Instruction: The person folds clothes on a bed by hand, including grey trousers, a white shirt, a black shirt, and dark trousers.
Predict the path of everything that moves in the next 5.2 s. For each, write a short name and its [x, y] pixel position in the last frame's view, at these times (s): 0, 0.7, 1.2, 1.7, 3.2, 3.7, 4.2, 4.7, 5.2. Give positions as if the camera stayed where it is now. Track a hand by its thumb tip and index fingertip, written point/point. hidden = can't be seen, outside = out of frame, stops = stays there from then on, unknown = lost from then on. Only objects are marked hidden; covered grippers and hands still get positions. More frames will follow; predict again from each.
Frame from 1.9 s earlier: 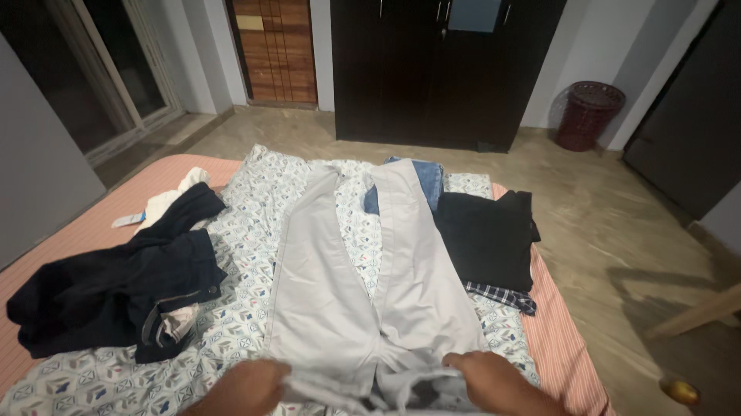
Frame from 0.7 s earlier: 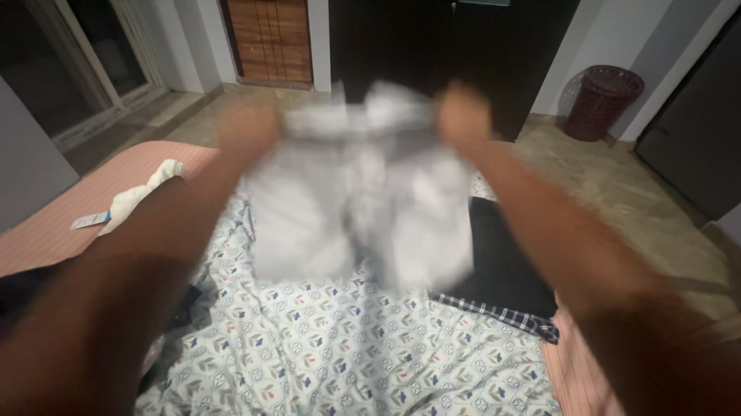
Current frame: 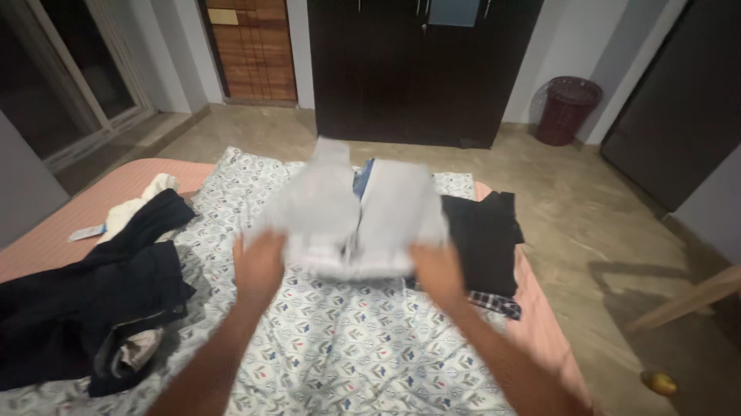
light grey trousers: [347, 220] [367, 250] stops
left hand: [272, 248]/[281, 231] [292, 339]/[293, 306] [296, 334]/[293, 306] [330, 320]/[314, 295] [345, 301]/[335, 280] [345, 295]/[331, 274] [343, 290]/[326, 269] [342, 295]/[327, 275] [341, 296]/[326, 276]
right hand: [423, 262]/[413, 245] [417, 341]/[407, 313] [417, 338]/[406, 310] [378, 326]/[389, 297] [371, 317]/[384, 290] [370, 312]/[383, 286] [373, 306]/[387, 281] [378, 309]/[391, 286] [377, 312]/[388, 289]

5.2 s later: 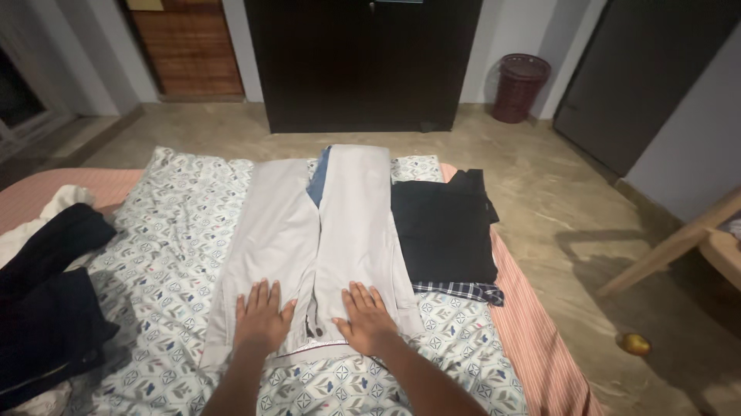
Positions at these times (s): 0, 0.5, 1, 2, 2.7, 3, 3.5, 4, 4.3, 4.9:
light grey trousers: [329, 247] [329, 247] [329, 247] [329, 247] [329, 247] [329, 247] [329, 247] [326, 269] [330, 283] [331, 282]
left hand: [292, 304]/[273, 282] [291, 307]/[271, 284] [282, 307]/[262, 283] [283, 306]/[264, 283] [283, 312]/[264, 288] [284, 315]/[266, 291] [286, 316]/[268, 292] [227, 321]/[212, 327] [223, 348]/[201, 357] [222, 357]/[204, 371]
right hand: [335, 320]/[346, 291] [331, 309]/[345, 275] [430, 184]/[447, 177] [440, 193]/[451, 194] [440, 198]/[460, 191] [317, 261]/[334, 224] [328, 337]/[335, 302] [403, 307]/[410, 304] [412, 338]/[420, 333] [410, 349]/[421, 345]

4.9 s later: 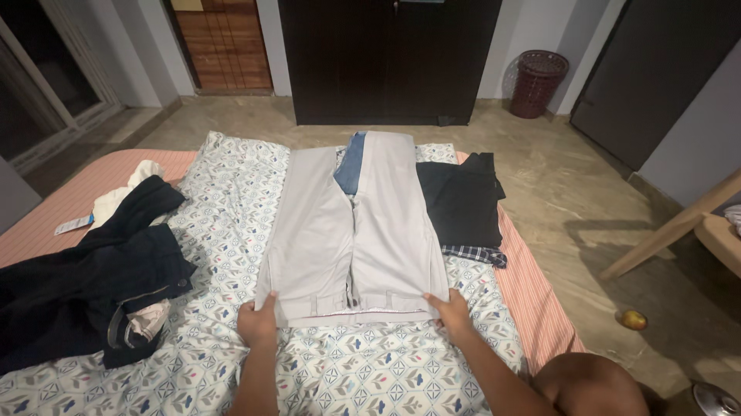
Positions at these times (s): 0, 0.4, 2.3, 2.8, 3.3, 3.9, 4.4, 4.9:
light grey trousers: [361, 237] [368, 247] [318, 232] [313, 243] [336, 254] [338, 265] [346, 261] [327, 254]
left hand: [274, 295]/[259, 307] [279, 297]/[264, 296] [256, 308]/[267, 298] [278, 299]/[282, 300] [310, 315]/[309, 314] [376, 325]/[358, 300] [389, 323]/[360, 292] [376, 321]/[357, 298]
right hand: [426, 296]/[435, 297] [429, 286]/[424, 280] [298, 262]/[304, 265] [308, 340]/[301, 308] [385, 337]/[363, 325] [392, 309]/[402, 298] [404, 249]/[411, 247] [335, 321]/[315, 303]

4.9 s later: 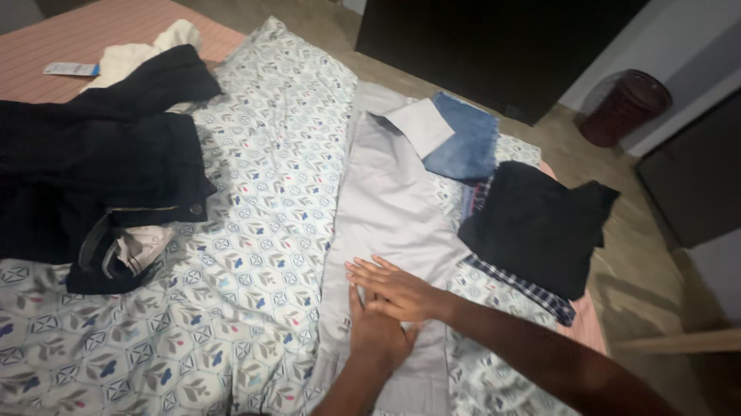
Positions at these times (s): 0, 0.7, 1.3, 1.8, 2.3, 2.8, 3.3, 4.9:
light grey trousers: [388, 231] [388, 231] [388, 231] [388, 231] [394, 195] [400, 182] [409, 186] hidden
left hand: [418, 324]/[398, 286] [425, 324]/[394, 280] [420, 332]/[405, 294] [424, 336]/[406, 297] [420, 234]/[406, 207] [427, 221]/[411, 192] [431, 219]/[407, 184] [441, 227]/[413, 191]
right hand: [369, 307]/[350, 276] [358, 187]/[369, 165] [375, 272]/[363, 240] [360, 184]/[366, 163] [431, 146]/[434, 153] [449, 60]/[441, 70] [402, 72]/[415, 66] unknown

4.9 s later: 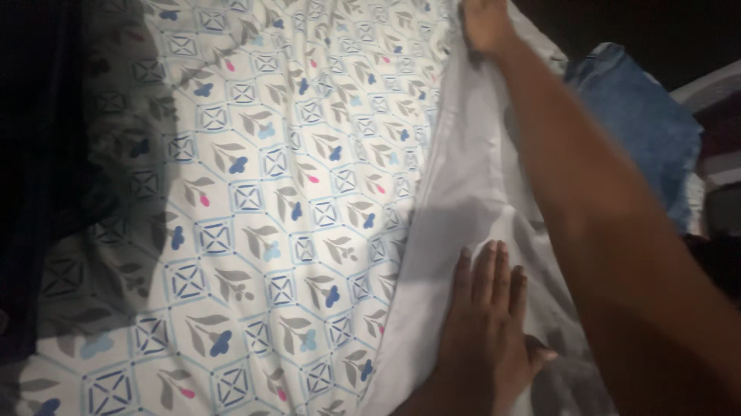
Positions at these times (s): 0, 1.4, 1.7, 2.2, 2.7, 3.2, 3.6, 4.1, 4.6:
light grey trousers: hidden [480, 229] [480, 229] [469, 217] [473, 214] outside outside [430, 363] [429, 341]
left hand: [554, 358]/[517, 267] [550, 344]/[522, 266] [550, 347]/[521, 266] [554, 337]/[520, 259] [527, 344]/[511, 265] [568, 347]/[529, 280] outside outside outside/[431, 415]

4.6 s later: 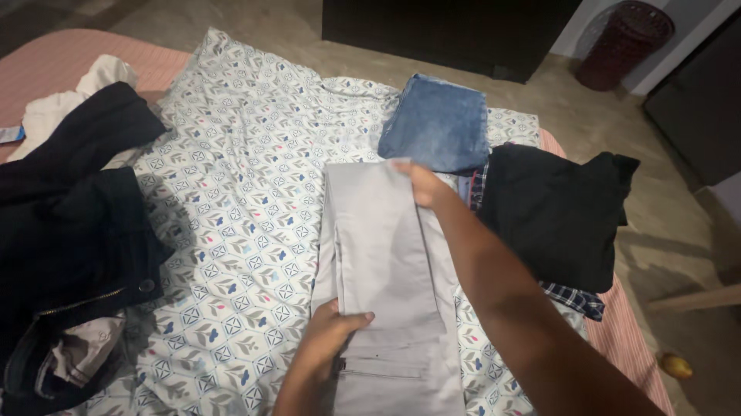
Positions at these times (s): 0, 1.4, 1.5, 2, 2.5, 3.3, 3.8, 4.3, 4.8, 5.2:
left hand: [369, 317]/[368, 307] [425, 331]/[398, 291] [426, 332]/[399, 290] [416, 326]/[390, 286] [418, 331]/[391, 287] [416, 330]/[390, 286] [415, 332]/[389, 288] [419, 330]/[392, 292] [418, 327]/[393, 282] [417, 327]/[390, 284]
right hand: [399, 159]/[388, 164] [435, 324]/[444, 312] [405, 305]/[399, 269] [355, 220]/[347, 188] [378, 170]/[381, 145] [360, 161]/[364, 161] [372, 81]/[380, 77] [351, 286]/[330, 246] [333, 165]/[338, 139] [382, 246]/[375, 209]

